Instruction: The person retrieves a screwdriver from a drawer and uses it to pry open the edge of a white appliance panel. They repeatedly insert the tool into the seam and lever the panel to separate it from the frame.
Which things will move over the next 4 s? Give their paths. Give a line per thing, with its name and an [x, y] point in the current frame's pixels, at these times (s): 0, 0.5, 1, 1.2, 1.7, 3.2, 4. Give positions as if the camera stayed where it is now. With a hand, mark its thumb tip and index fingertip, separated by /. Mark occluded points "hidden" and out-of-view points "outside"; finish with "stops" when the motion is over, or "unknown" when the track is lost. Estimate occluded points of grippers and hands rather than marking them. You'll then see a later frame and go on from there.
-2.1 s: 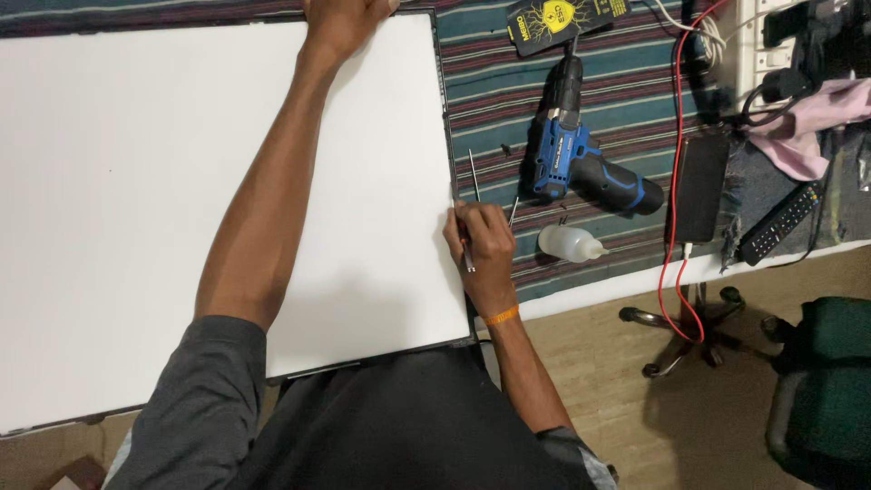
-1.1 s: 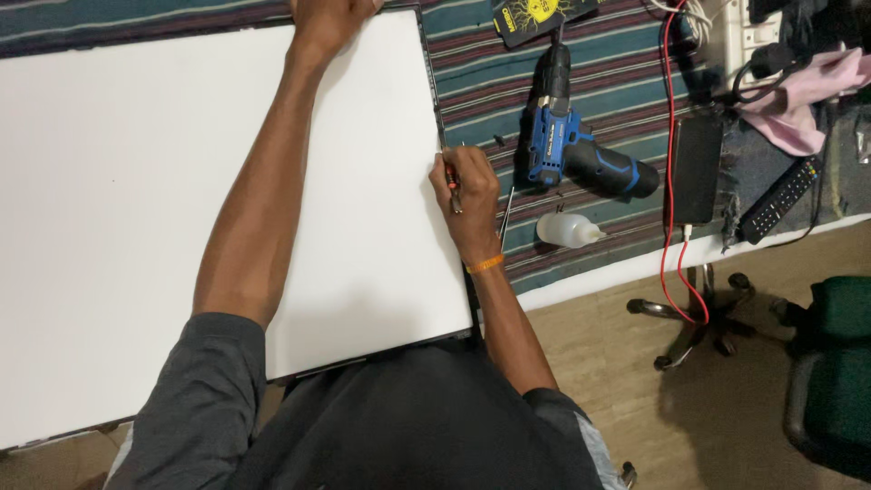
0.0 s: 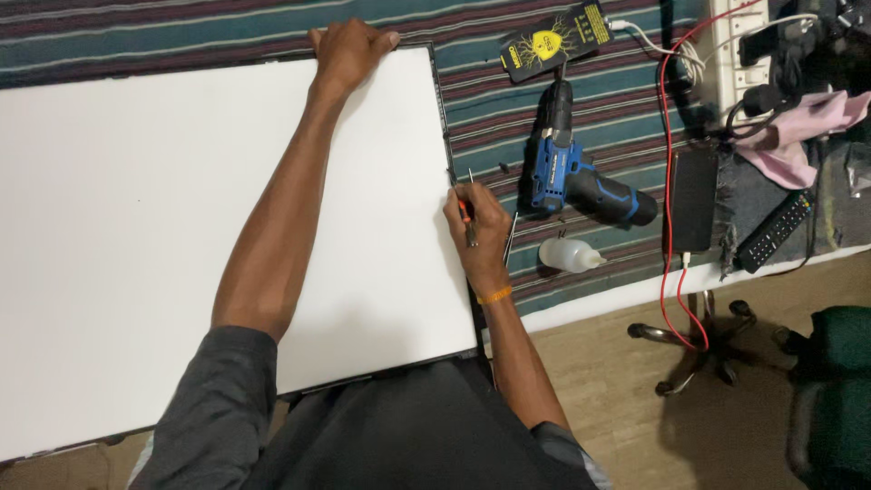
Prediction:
orange and black screwdriver: [465, 215] [458, 157] [453, 151] [451, 140] [448, 115] [474, 88] [510, 288]
left hand: [397, 36]/[383, 59] [396, 32]/[380, 58] [397, 35]/[379, 67] [399, 37]/[382, 69] [401, 40]/[383, 72] [395, 40]/[387, 53] [414, 190]/[407, 216]
right hand: [445, 175]/[453, 183] [443, 151]/[451, 159] [438, 127]/[445, 135] [436, 119]/[443, 132] [433, 100]/[443, 110] [460, 79]/[462, 71] [496, 270]/[496, 259]

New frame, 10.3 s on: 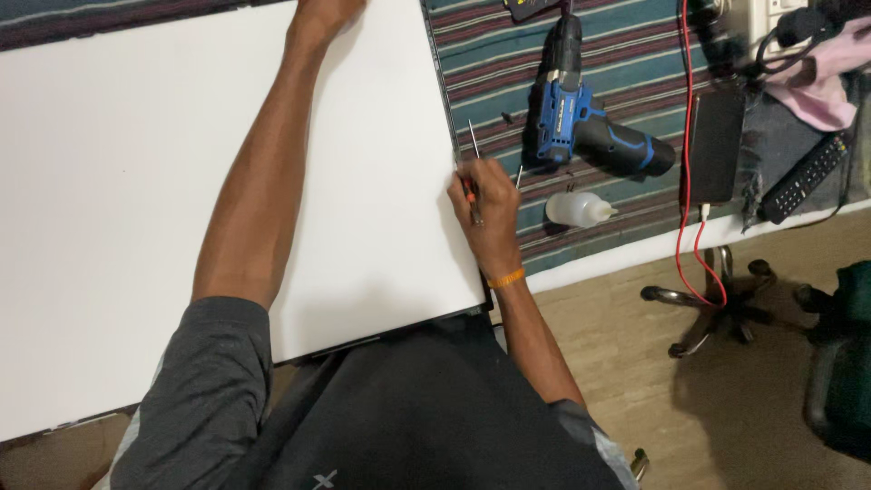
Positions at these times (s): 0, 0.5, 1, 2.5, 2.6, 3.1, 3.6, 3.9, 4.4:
orange and black screwdriver: [470, 195] [469, 183] [462, 142] [450, 85] [455, 113] [446, 61] [448, 63] [446, 54] [448, 63]
right hand: [452, 175]/[460, 177] [454, 157]/[459, 154] [446, 136]/[459, 140] [436, 86]/[450, 89] [440, 85]/[448, 85] [431, 63]/[446, 65] [430, 45]/[441, 50] [429, 37]/[443, 45] [432, 37]/[437, 40]

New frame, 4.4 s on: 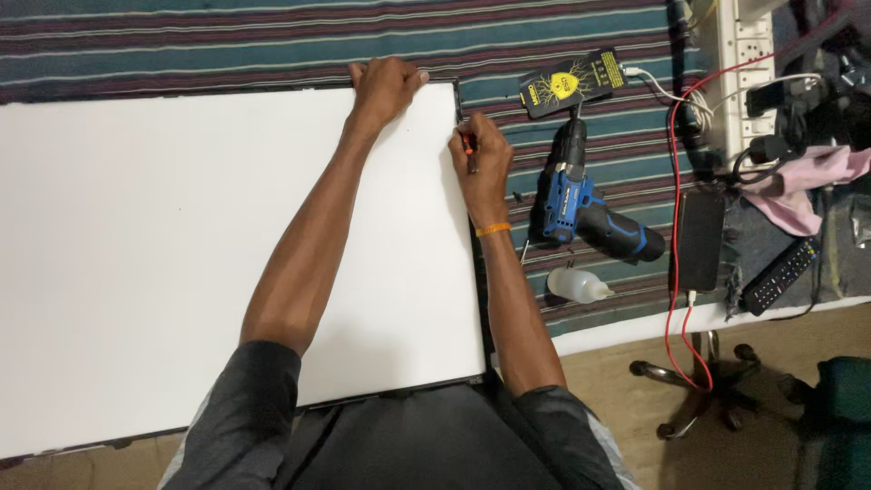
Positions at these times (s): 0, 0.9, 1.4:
orange and black screwdriver: [468, 144] [467, 130] [480, 124]
right hand: [456, 122]/[460, 126] [455, 108]/[463, 110] [464, 98]/[471, 96]

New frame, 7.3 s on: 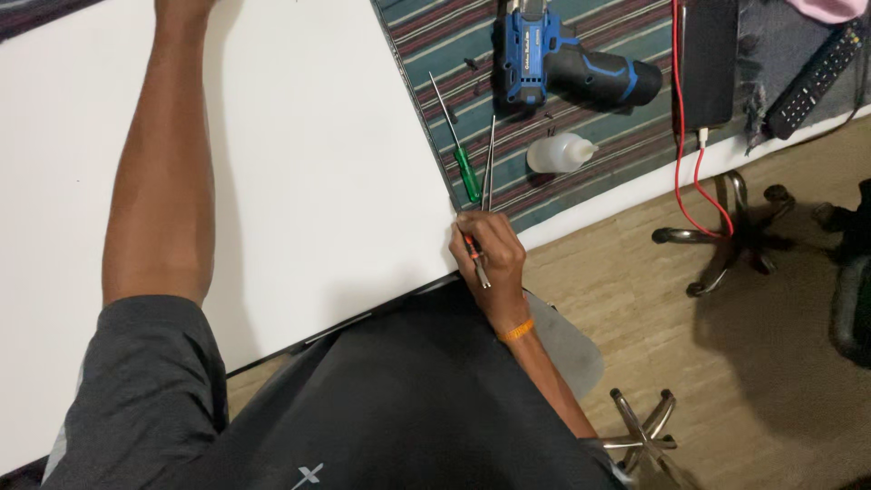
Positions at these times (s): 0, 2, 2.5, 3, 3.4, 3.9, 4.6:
orange and black screwdriver: [472, 250] [457, 196] [458, 197] [455, 183] [454, 163] [461, 177] [451, 147]
right hand: [452, 226]/[460, 221] [435, 175]/[443, 175] [434, 173]/[442, 168] [436, 164]/[442, 158] [435, 150]/[444, 150] [437, 146]/[442, 143] [433, 136]/[441, 136]

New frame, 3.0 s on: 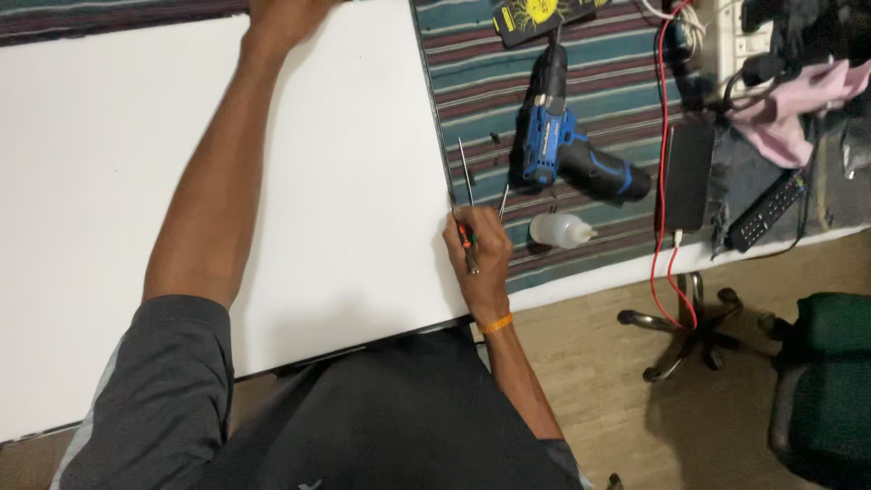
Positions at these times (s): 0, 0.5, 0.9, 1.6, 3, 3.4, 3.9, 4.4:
orange and black screwdriver: [464, 240] [466, 221] [470, 234] [465, 207] [465, 187] [463, 175] [458, 163] [462, 167]
right hand: [450, 219]/[456, 215] [451, 206]/[459, 209] [453, 203]/[458, 202] [452, 194]/[458, 195] [448, 168]/[455, 171] [446, 164]/[453, 168] [443, 154]/[452, 159] [444, 138]/[451, 147]

